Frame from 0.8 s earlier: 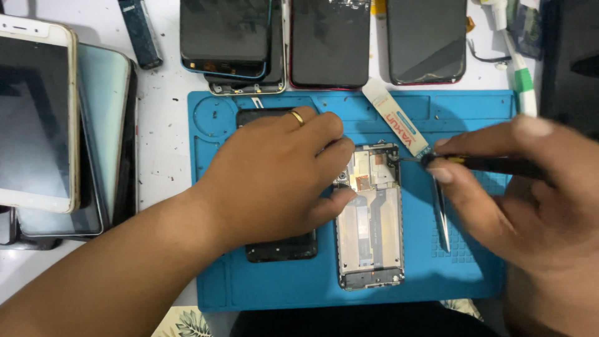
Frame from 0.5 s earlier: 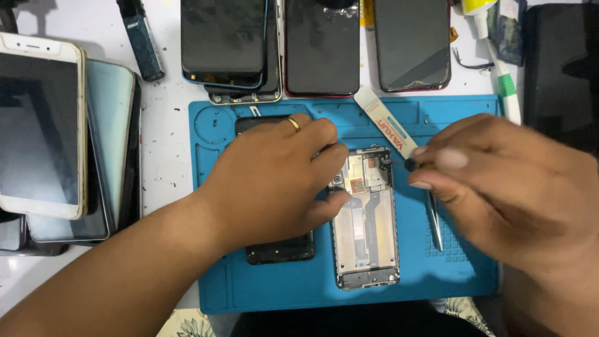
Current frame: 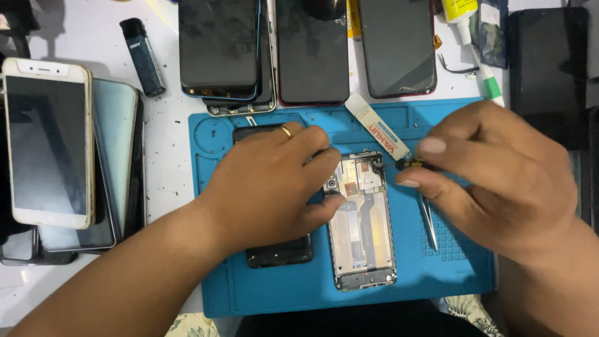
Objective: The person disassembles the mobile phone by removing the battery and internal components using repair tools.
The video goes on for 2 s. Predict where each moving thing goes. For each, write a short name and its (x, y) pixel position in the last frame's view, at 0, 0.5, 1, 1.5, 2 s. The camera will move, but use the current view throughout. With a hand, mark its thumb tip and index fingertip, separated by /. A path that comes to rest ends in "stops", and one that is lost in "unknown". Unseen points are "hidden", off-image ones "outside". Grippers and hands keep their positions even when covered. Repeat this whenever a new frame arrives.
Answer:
black precision screwdriver: (414, 163) (427, 167) (441, 171) (459, 161) (479, 150)
left hand: (335, 202)/(325, 166) (338, 199)/(333, 159) (341, 194)/(337, 151) (341, 197)/(338, 154) (342, 205)/(335, 165)
right hand: (409, 185)/(420, 145) (429, 176)/(427, 142) (426, 190)/(420, 191) (435, 177)/(430, 140) (447, 180)/(531, 90)

